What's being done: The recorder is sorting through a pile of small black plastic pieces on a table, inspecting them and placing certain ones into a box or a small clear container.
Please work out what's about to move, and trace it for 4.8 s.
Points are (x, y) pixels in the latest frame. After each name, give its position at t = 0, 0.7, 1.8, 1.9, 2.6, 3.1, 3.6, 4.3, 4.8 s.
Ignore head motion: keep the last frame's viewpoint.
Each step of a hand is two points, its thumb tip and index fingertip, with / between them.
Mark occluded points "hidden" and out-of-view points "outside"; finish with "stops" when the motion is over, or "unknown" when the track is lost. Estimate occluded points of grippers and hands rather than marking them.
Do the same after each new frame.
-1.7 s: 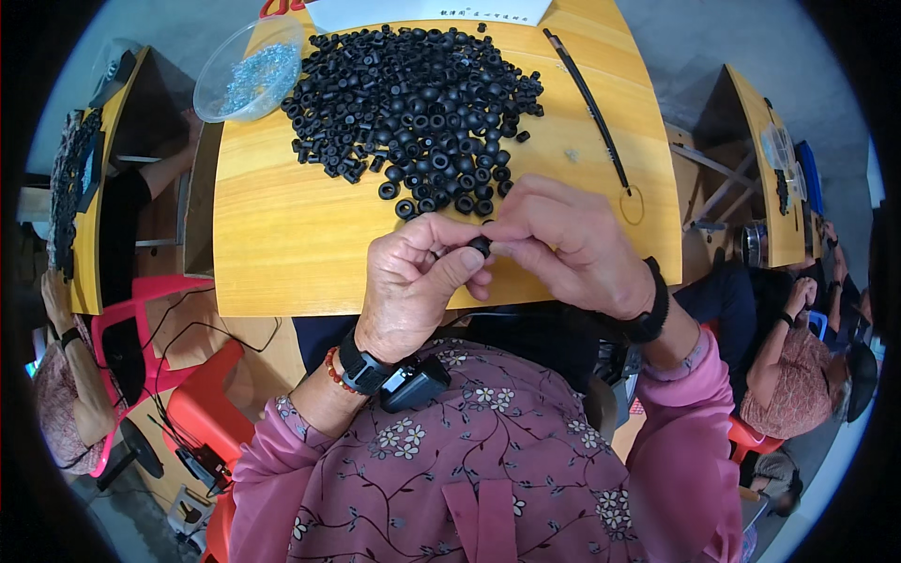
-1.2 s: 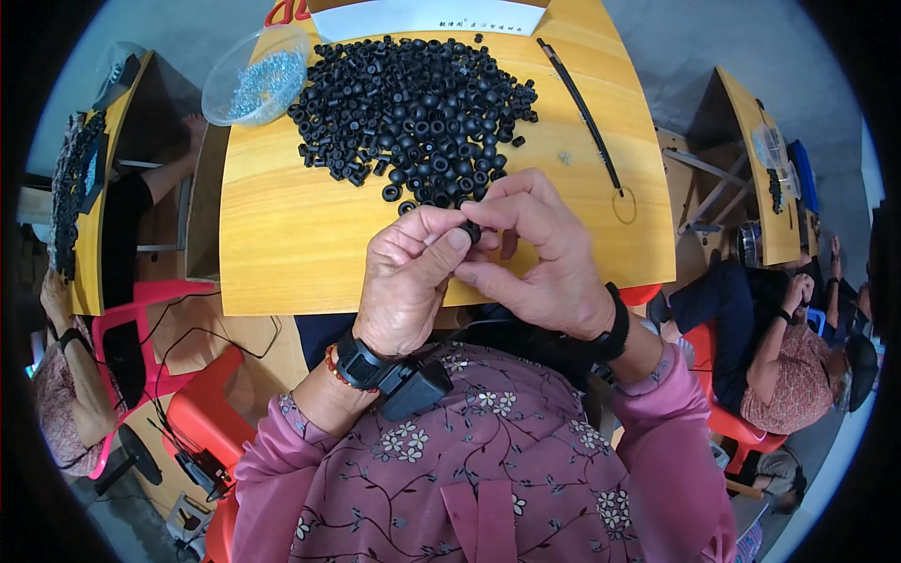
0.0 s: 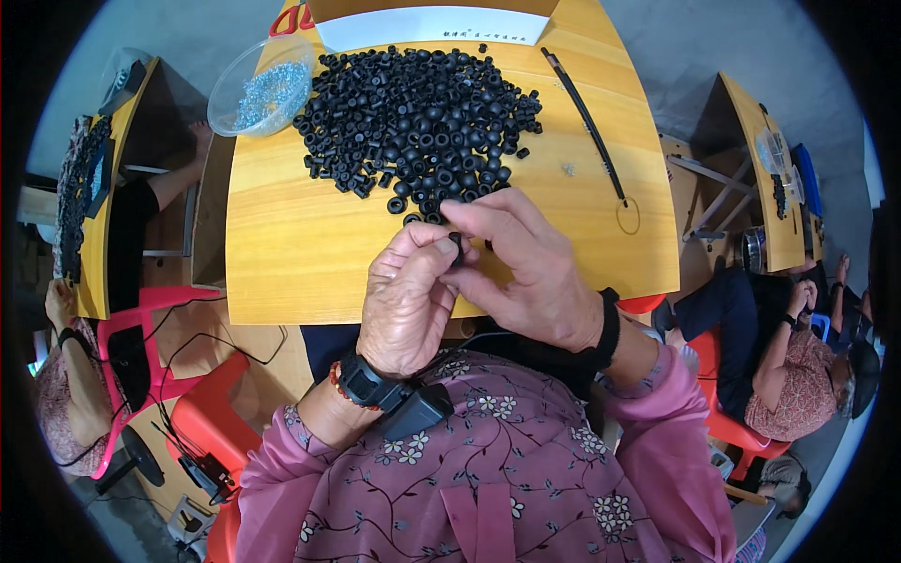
black round plastic cap: (456, 249) (464, 245) (305, 253) (239, 249) hidden hidden hidden hidden hidden
black round plastic cap: hidden hidden hidden hidden hidden hidden hidden (517, 199) (494, 241)
left hand: (446, 247)/(451, 241) (443, 238)/(459, 246) (287, 264)/(298, 243) (222, 262)/(229, 239) (176, 243)/(174, 231) (401, 262)/(415, 259) (423, 266)/(431, 250) (429, 266)/(435, 242) (491, 257)/(506, 219)
right hand: (462, 276)/(451, 221) (468, 263)/(491, 247) (534, 304)/(545, 290) (550, 286)/(557, 274) (570, 108)/(565, 95) (527, 185)/(519, 170) (513, 193)/(511, 183) (532, 202)/(517, 206) (513, 232)/(494, 255)

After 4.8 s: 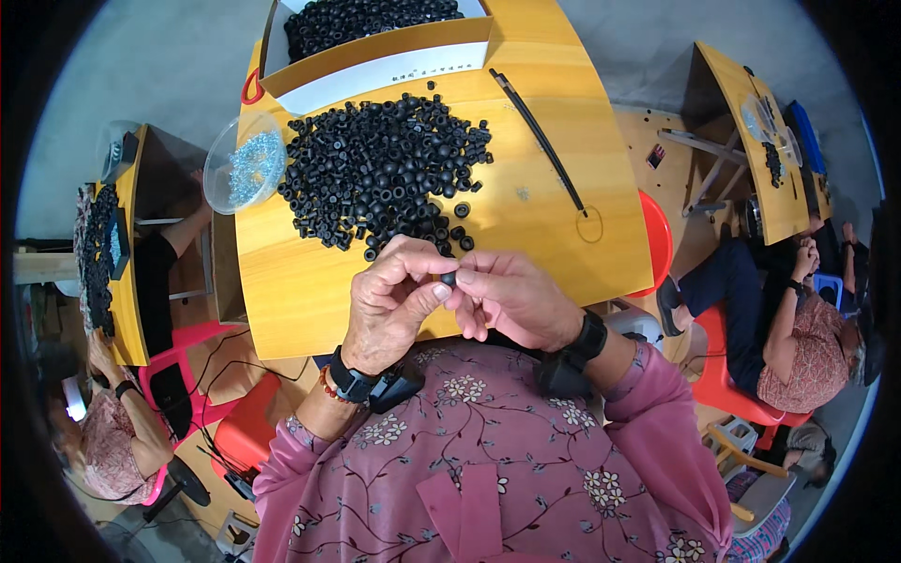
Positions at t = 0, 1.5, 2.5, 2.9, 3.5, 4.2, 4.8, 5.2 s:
black round plastic cap: (449, 279) (426, 291) (421, 290) (423, 286) (420, 285) stops
left hand: (448, 292)/(454, 261) (428, 301)/(433, 283) (426, 298)/(421, 280) (425, 295)/(420, 278) (424, 295)/(424, 275) (419, 291)/(420, 272) (419, 293)/(413, 275) (420, 292)/(412, 273)
right hand: (464, 269)/(452, 289) (547, 147)/(541, 144) (427, 286)/(421, 278) (441, 289)/(425, 278) (503, 183)/(497, 171) (451, 282)/(445, 275) (437, 276)/(430, 271) (430, 278)/(422, 275)

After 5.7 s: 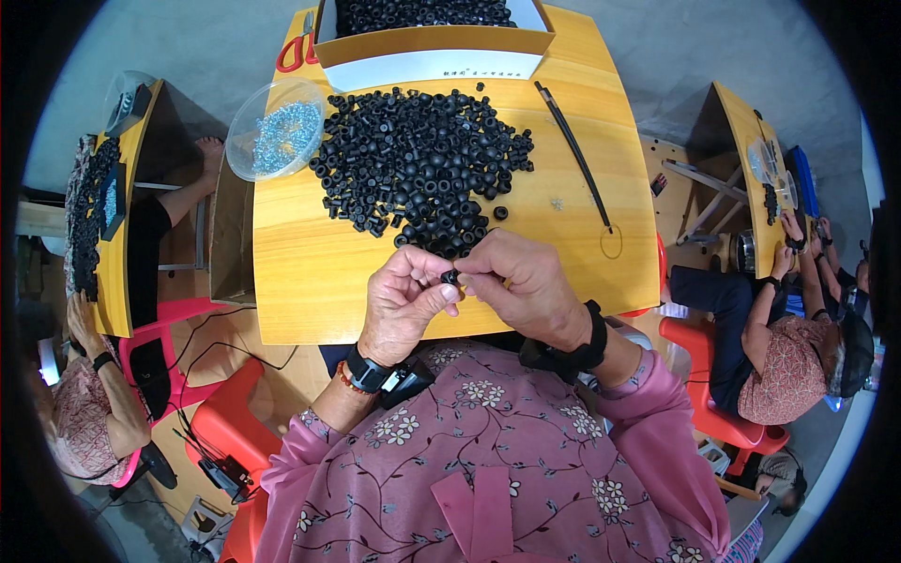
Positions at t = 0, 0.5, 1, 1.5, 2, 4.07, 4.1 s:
black round plastic cap: (449, 277) (449, 280) (455, 285) (464, 290) (460, 290) (471, 283) (471, 283)
left hand: (451, 287)/(445, 271) (455, 290)/(441, 273) (451, 288)/(448, 278) (459, 286)/(458, 280) (450, 282)/(452, 274) (460, 277)/(470, 287) (461, 278)/(469, 290)
right hand: (469, 280)/(462, 270) (471, 285)/(464, 279) (474, 287)/(468, 284) (479, 293)/(462, 281) (474, 296)/(460, 276) (470, 297)/(486, 284) (469, 297)/(484, 284)

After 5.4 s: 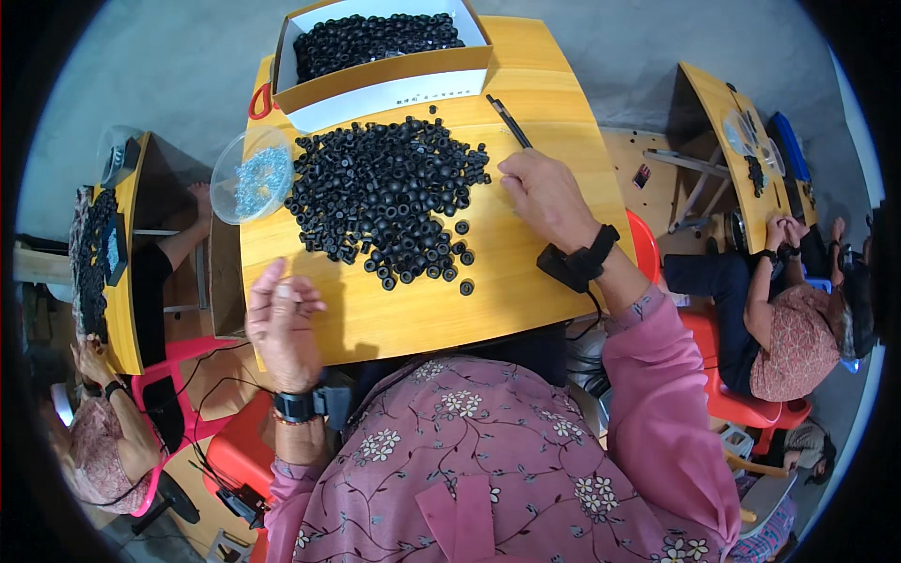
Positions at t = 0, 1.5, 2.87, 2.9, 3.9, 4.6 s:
left hand: (282, 286)/(280, 265) (415, 319)/(418, 306) (433, 307)/(426, 283) (432, 308)/(425, 284) (427, 317)/(422, 299) (427, 318)/(427, 301)
right hand: (511, 179)/(511, 173) (509, 166)/(512, 166) (468, 294)/(460, 289) (465, 295)/(455, 290) (447, 305)/(435, 298) (495, 188)/(497, 179)

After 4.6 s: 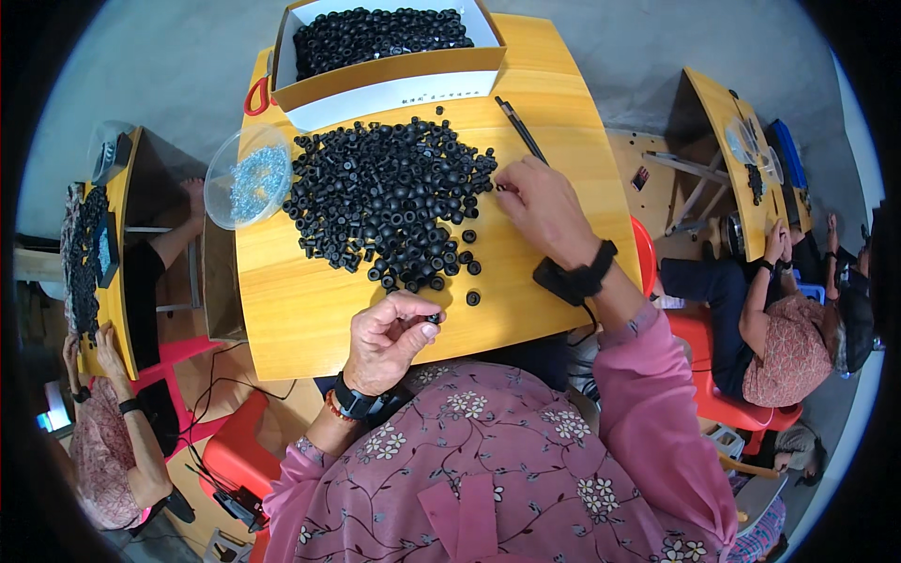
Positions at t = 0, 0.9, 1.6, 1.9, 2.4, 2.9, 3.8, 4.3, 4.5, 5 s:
small black plastic insert: (500, 187) (438, 321) (436, 320) (436, 322) hidden hidden hidden hidden hidden hidden
left hand: (433, 329)/(433, 311) (430, 335)/(424, 315) (438, 335)/(428, 318) (435, 332)/(425, 317) (436, 330)/(423, 321) (426, 317)/(421, 313) (417, 304)/(420, 296) (413, 306)/(420, 297) (411, 305)/(421, 298) (417, 307)/(429, 307)
right hand: (504, 194)/(505, 185) (453, 320)/(442, 313) (451, 325)/(440, 315) (451, 326)/(435, 313) (448, 325)/(434, 313) (450, 318)/(429, 308) (436, 333)/(420, 292) (435, 327)/(417, 293) (438, 326)/(418, 293) (448, 310)/(426, 296)

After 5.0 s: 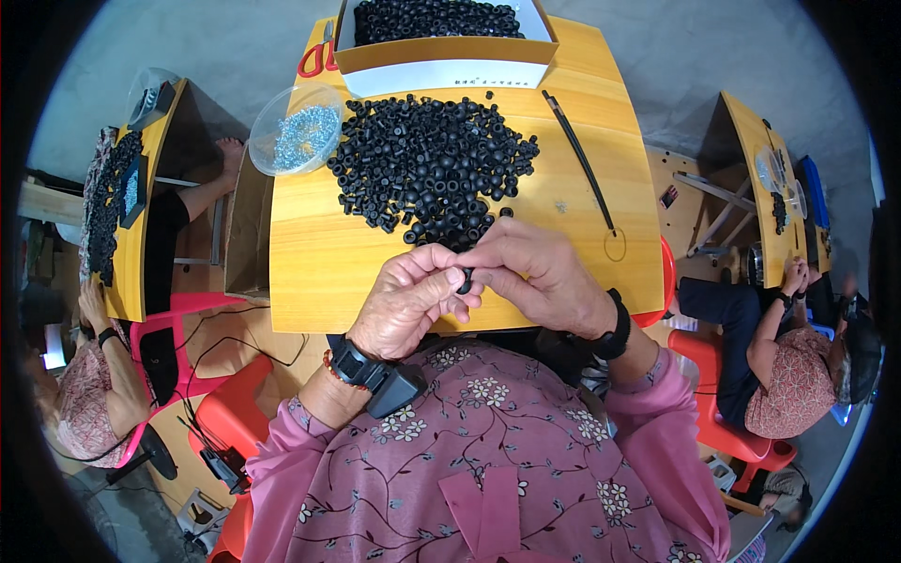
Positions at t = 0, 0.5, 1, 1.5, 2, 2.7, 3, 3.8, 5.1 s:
black round plastic cap: (465, 280) (466, 280) (463, 280) (459, 275) (459, 275) (464, 280) (465, 282) (458, 275) (470, 262)
right hand: (483, 275)/(464, 257) (488, 276)/(477, 263) (483, 278)/(478, 266) (481, 265)/(477, 258) (480, 272)/(476, 265) (479, 283)/(473, 273) (481, 286)/(479, 275) (461, 292)/(461, 263) (466, 288)/(471, 252)

